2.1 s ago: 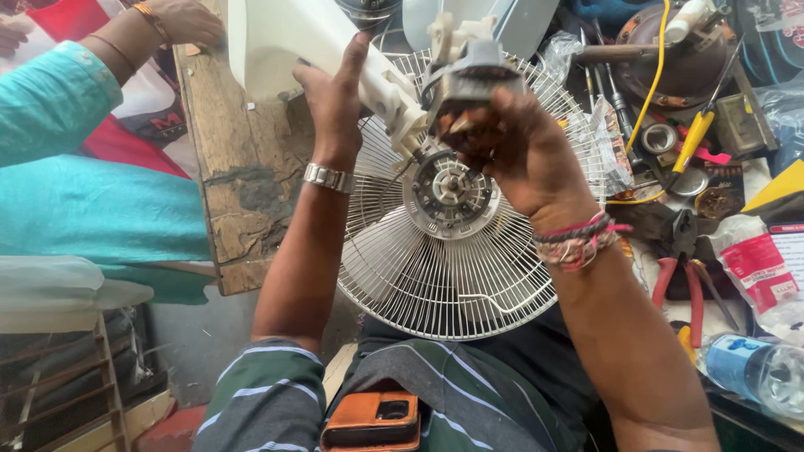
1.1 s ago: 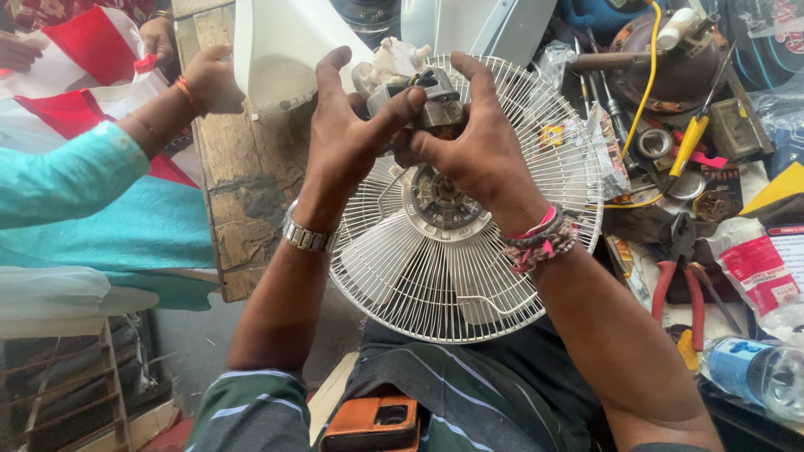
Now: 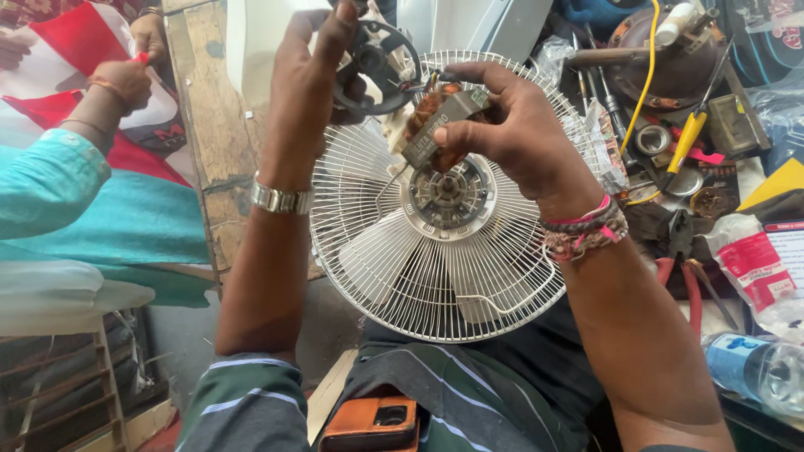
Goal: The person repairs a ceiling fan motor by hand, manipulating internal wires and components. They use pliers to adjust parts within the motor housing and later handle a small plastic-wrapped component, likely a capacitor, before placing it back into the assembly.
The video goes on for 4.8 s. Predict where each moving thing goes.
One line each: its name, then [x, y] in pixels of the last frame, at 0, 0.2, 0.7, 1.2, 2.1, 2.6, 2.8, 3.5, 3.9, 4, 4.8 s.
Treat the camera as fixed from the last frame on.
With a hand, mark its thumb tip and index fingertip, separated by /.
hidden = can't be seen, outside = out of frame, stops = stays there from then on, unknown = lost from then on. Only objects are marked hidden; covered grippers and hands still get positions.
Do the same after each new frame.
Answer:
motor stator with copper windings: [440, 123] [448, 119] [438, 156] [436, 160] [458, 180] [467, 191] [466, 192] [463, 193] [464, 192] [464, 190] [450, 187]
grey motor end cover with white gearbox: [374, 67] [383, 66] [404, 80] [389, 89] [403, 105] [421, 135] [425, 145] [420, 152] [420, 150] [417, 152] [399, 155]
left hand: [346, 24]/[341, 21] [347, 81]/[328, 63] [438, 195]/[387, 115] [428, 201]/[362, 118] [454, 229]/[360, 121] [465, 244]/[362, 142] [466, 248]/[362, 156] [464, 247]/[361, 169] [469, 240]/[365, 168] [471, 240]/[367, 167] [378, 168]/[370, 148]
right hand: [442, 136]/[445, 74] [429, 156]/[466, 80] [406, 201]/[463, 140] [437, 236]/[509, 149] [457, 205]/[460, 189] [488, 235]/[490, 174] [486, 233]/[487, 172] [483, 228]/[483, 172] [485, 227]/[497, 160] [483, 242]/[509, 155] [439, 141]/[432, 119]

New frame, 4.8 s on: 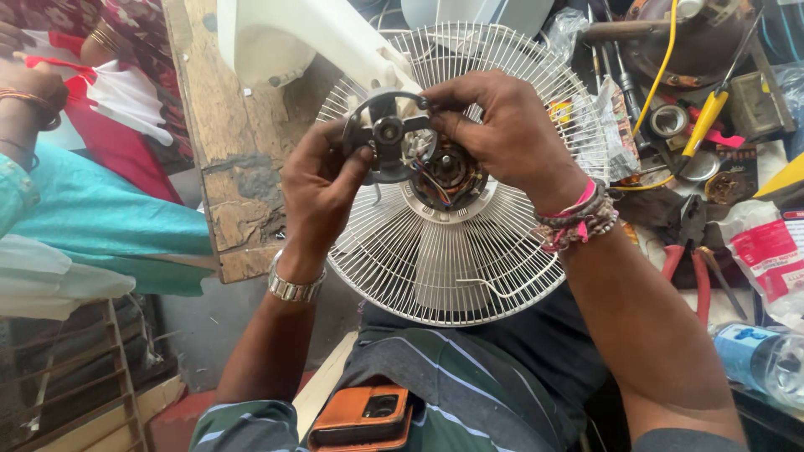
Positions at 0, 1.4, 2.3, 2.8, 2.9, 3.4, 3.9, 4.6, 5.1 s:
motor stator with copper windings: [447, 173] [447, 173] [447, 173] [447, 173] [447, 173] [447, 173] [447, 173] [447, 173] [430, 179]
grey motor end cover with white gearbox: [389, 136] [399, 203] [394, 210] [370, 210] [369, 211] [373, 239] stops
white plastic fan stand: [308, 33] [308, 33] [308, 33] [308, 33] [308, 33] [308, 33] [284, 37] [295, 40] [294, 42]
left hand: [368, 150]/[360, 128] [410, 255]/[402, 230] [384, 258]/[346, 194] [357, 233]/[354, 171] [357, 237]/[356, 175] [345, 158]/[351, 147] [365, 52]/[367, 58] [338, 73]/[348, 65] [341, 77]/[346, 62]
right hand: [433, 120]/[425, 96] [420, 197]/[424, 174] [445, 236]/[453, 198] [447, 256]/[445, 238] [473, 249]/[472, 235] [463, 260]/[463, 249] [460, 267]/[460, 256] [470, 231]/[489, 143] [460, 229]/[433, 122]

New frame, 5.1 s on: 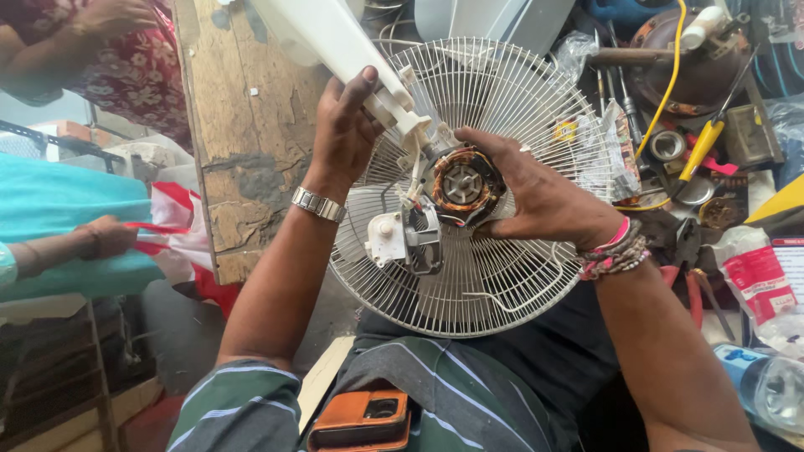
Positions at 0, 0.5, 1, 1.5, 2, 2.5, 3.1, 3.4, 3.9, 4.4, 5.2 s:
motor stator with copper windings: [465, 185] [458, 190] [461, 189] [460, 182] [464, 184] [464, 184] [464, 183] [466, 185] [482, 188] stops
grey motor end cover with white gearbox: [404, 240] [404, 240] [404, 240] [404, 240] [404, 240] [404, 240] [404, 240] [404, 240] [404, 240] [415, 246] [420, 217]
left hand: [369, 78]/[371, 64] [368, 82]/[363, 67] [371, 80]/[363, 69] [365, 76]/[358, 64] [367, 78]/[354, 64] [373, 78]/[357, 63] [370, 83]/[355, 68] [368, 84]/[355, 70] [375, 156]/[346, 121] [419, 205]/[423, 189] [437, 240]/[402, 179]
right hand: [479, 235]/[461, 129] [474, 228]/[446, 133] [488, 223]/[449, 121] [484, 217]/[444, 130] [442, 242]/[514, 139] [448, 230]/[508, 141] [481, 217]/[438, 136] [479, 223]/[445, 141] [530, 237]/[568, 171] [532, 220]/[545, 187] [432, 185]/[438, 167]

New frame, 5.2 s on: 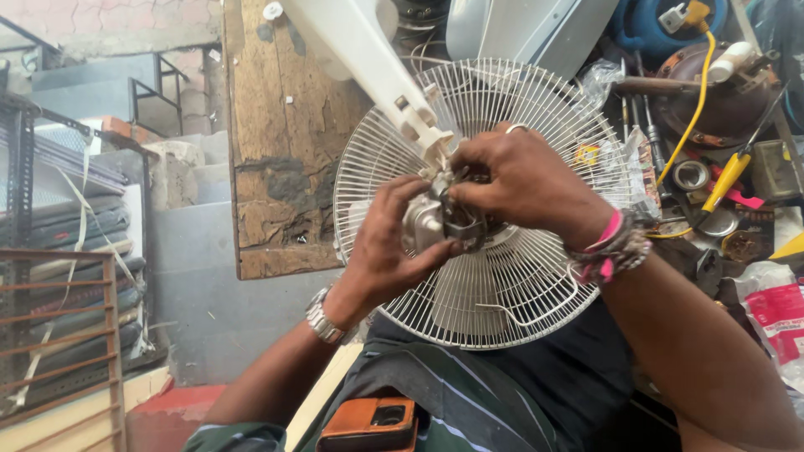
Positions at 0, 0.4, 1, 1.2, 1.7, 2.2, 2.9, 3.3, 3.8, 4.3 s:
grey motor end cover with white gearbox: [442, 222] [443, 218] [486, 223] [503, 232] [499, 230] [483, 228] [475, 231] [470, 230] stops
red-handled pliers: [703, 309] [703, 309] [703, 309] [703, 309] [719, 301] [747, 308] [536, 258] [524, 250] [526, 247] [539, 229]
left hand: [455, 247]/[426, 184] [434, 229]/[435, 186] [449, 201]/[449, 148] [452, 210]/[475, 174] [459, 201]/[474, 185] [451, 202]/[481, 188] [471, 188]/[478, 182] [469, 184]/[476, 183] [467, 184]/[481, 181] [470, 178]/[478, 182]
right hand: [454, 193]/[460, 177] [460, 194]/[459, 176] [454, 187]/[455, 159] [625, 226]/[661, 206] [670, 341]/[708, 333] [744, 354]/[738, 343] [542, 296]/[562, 271] [543, 283]/[555, 265] [558, 309]/[542, 276] [558, 256]/[579, 229]

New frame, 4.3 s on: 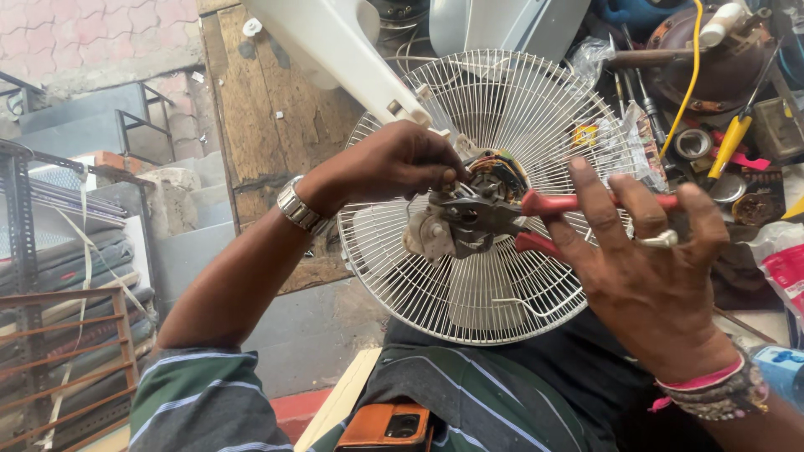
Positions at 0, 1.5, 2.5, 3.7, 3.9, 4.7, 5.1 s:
red-handled pliers: [523, 220] [500, 210] [497, 213] [492, 208] [487, 209] [488, 219] [484, 165]
left hand: [449, 178]/[458, 180] [450, 170]/[467, 178] [439, 200]/[432, 124] [438, 211]/[455, 179] [437, 210]/[450, 179] [437, 212]/[450, 186] [431, 208]/[445, 170]
right hand: [544, 244]/[561, 214] [533, 251]/[547, 228] [553, 251]/[548, 210] [552, 243]/[550, 213] [539, 245]/[546, 203] [550, 263]/[546, 236] [582, 149]/[539, 122]

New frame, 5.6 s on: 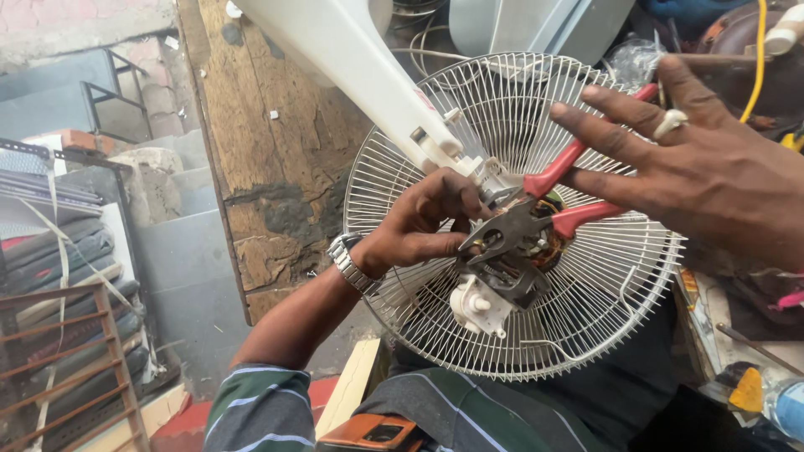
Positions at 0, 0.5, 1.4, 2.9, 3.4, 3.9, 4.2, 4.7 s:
red-handled pliers: [543, 210] [543, 210] [541, 221] [610, 209] [590, 217] [579, 226] [591, 229] [599, 186]
left hand: [462, 241]/[472, 204] [462, 234]/[465, 197] [463, 233]/[457, 201] [477, 240]/[494, 199] [477, 237]/[495, 200] [475, 238]/[492, 210] [478, 233]/[488, 209] [479, 234]/[486, 206]
right hand: [643, 196]/[569, 173] [630, 196]/[573, 183] [615, 216]/[602, 188] [682, 245]/[669, 196] [691, 249]/[650, 201] [690, 257]/[678, 217] [668, 277]/[647, 245] [682, 253]/[629, 183]

